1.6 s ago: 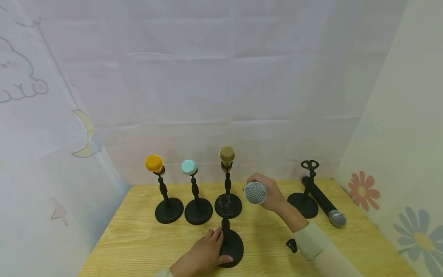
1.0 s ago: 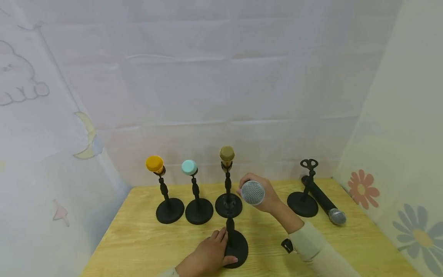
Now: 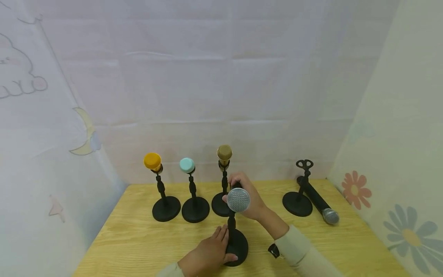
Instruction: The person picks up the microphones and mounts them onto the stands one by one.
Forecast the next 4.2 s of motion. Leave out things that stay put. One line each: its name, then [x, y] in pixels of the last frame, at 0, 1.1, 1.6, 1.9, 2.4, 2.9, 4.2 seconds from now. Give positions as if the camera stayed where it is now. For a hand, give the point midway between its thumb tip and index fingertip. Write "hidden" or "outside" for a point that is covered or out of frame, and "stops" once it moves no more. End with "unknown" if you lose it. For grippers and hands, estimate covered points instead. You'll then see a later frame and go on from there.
black microphone with silver mesh head: [238, 197] [235, 198] [232, 201] [234, 203] [235, 201] [237, 197] [237, 181]

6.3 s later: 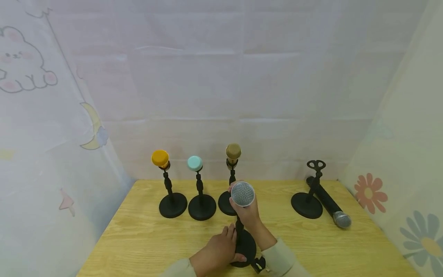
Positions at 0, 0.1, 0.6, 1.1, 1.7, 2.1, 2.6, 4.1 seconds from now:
black microphone with silver mesh head: [242, 195] [242, 196] [244, 195] [242, 195] [242, 193] [242, 200] [243, 208] [243, 206]
right hand: [233, 194] [234, 194] [236, 194] [237, 196] [235, 197] [233, 202] [232, 204] [251, 222]

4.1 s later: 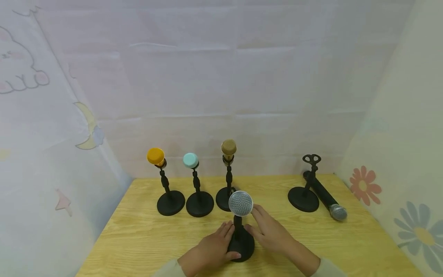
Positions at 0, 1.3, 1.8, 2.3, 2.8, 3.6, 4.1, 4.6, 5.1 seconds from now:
black microphone with silver mesh head: [239, 202] [235, 201] [226, 201] [211, 201] [201, 202] [178, 201] [164, 201] [150, 198] [137, 191]
black round-base microphone stand: [238, 228] [233, 227] [226, 227] [215, 228] [206, 229] [186, 227] [174, 227] [162, 225] [151, 220]
left hand: [243, 242] [237, 243] [230, 244] [219, 245] [212, 246] [193, 244] [181, 243] [169, 241] [158, 233]
right hand: [248, 216] [242, 242] [234, 243] [223, 244] [214, 245] [195, 242] [183, 242] [171, 239] [160, 233]

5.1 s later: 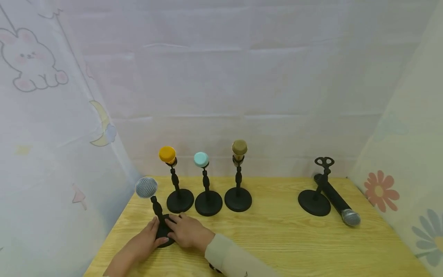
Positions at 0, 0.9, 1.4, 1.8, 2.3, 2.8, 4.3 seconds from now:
black microphone with silver mesh head: [148, 188] [144, 176] [145, 173] stops
black round-base microphone stand: [161, 217] [157, 206] [156, 203] stops
left hand: [167, 230] [163, 218] [163, 214] [162, 213] [163, 215] [188, 223] [259, 216]
right hand: [169, 230] [165, 217] [166, 214] [167, 214] [180, 216] [206, 217] [299, 211]

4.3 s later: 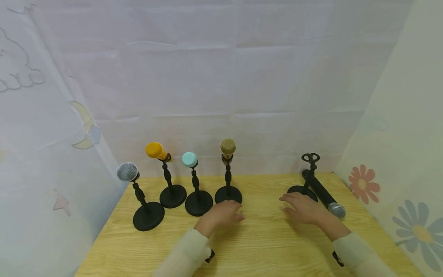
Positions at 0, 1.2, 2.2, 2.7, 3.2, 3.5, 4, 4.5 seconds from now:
black microphone with silver mesh head: [323, 194] [323, 194] [318, 196] [322, 192] [318, 185] [326, 175] [325, 176] [310, 171]
black round-base microphone stand: [306, 185] [306, 185] [302, 187] [296, 188] [292, 191] [292, 191] [287, 197] [276, 205]
left hand: [249, 214] [297, 204] [306, 201] [299, 202] [297, 203] [296, 204] [292, 210] [280, 218]
right hand: [287, 207] [332, 190] [320, 198] [322, 199] [321, 187] [325, 175] [325, 166] [310, 162]

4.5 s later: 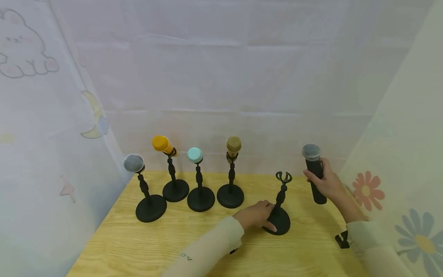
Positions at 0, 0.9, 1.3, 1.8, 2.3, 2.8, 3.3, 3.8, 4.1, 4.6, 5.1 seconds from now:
black microphone with silver mesh head: [316, 174] [295, 180] [284, 178] [275, 179] [268, 179] [260, 180] [256, 183] [252, 188] [247, 188] [244, 199] [246, 201]
black round-base microphone stand: [278, 206] [257, 221] [252, 224] [246, 227] [244, 229] [240, 232] stops
left hand: [281, 219] [259, 236] [254, 239] [249, 243] [246, 246] [243, 250] stops
right hand: [315, 165] [291, 176] [280, 178] [269, 179] [262, 179] [255, 177] [250, 185] [245, 187] [240, 188] [237, 193] [237, 190]

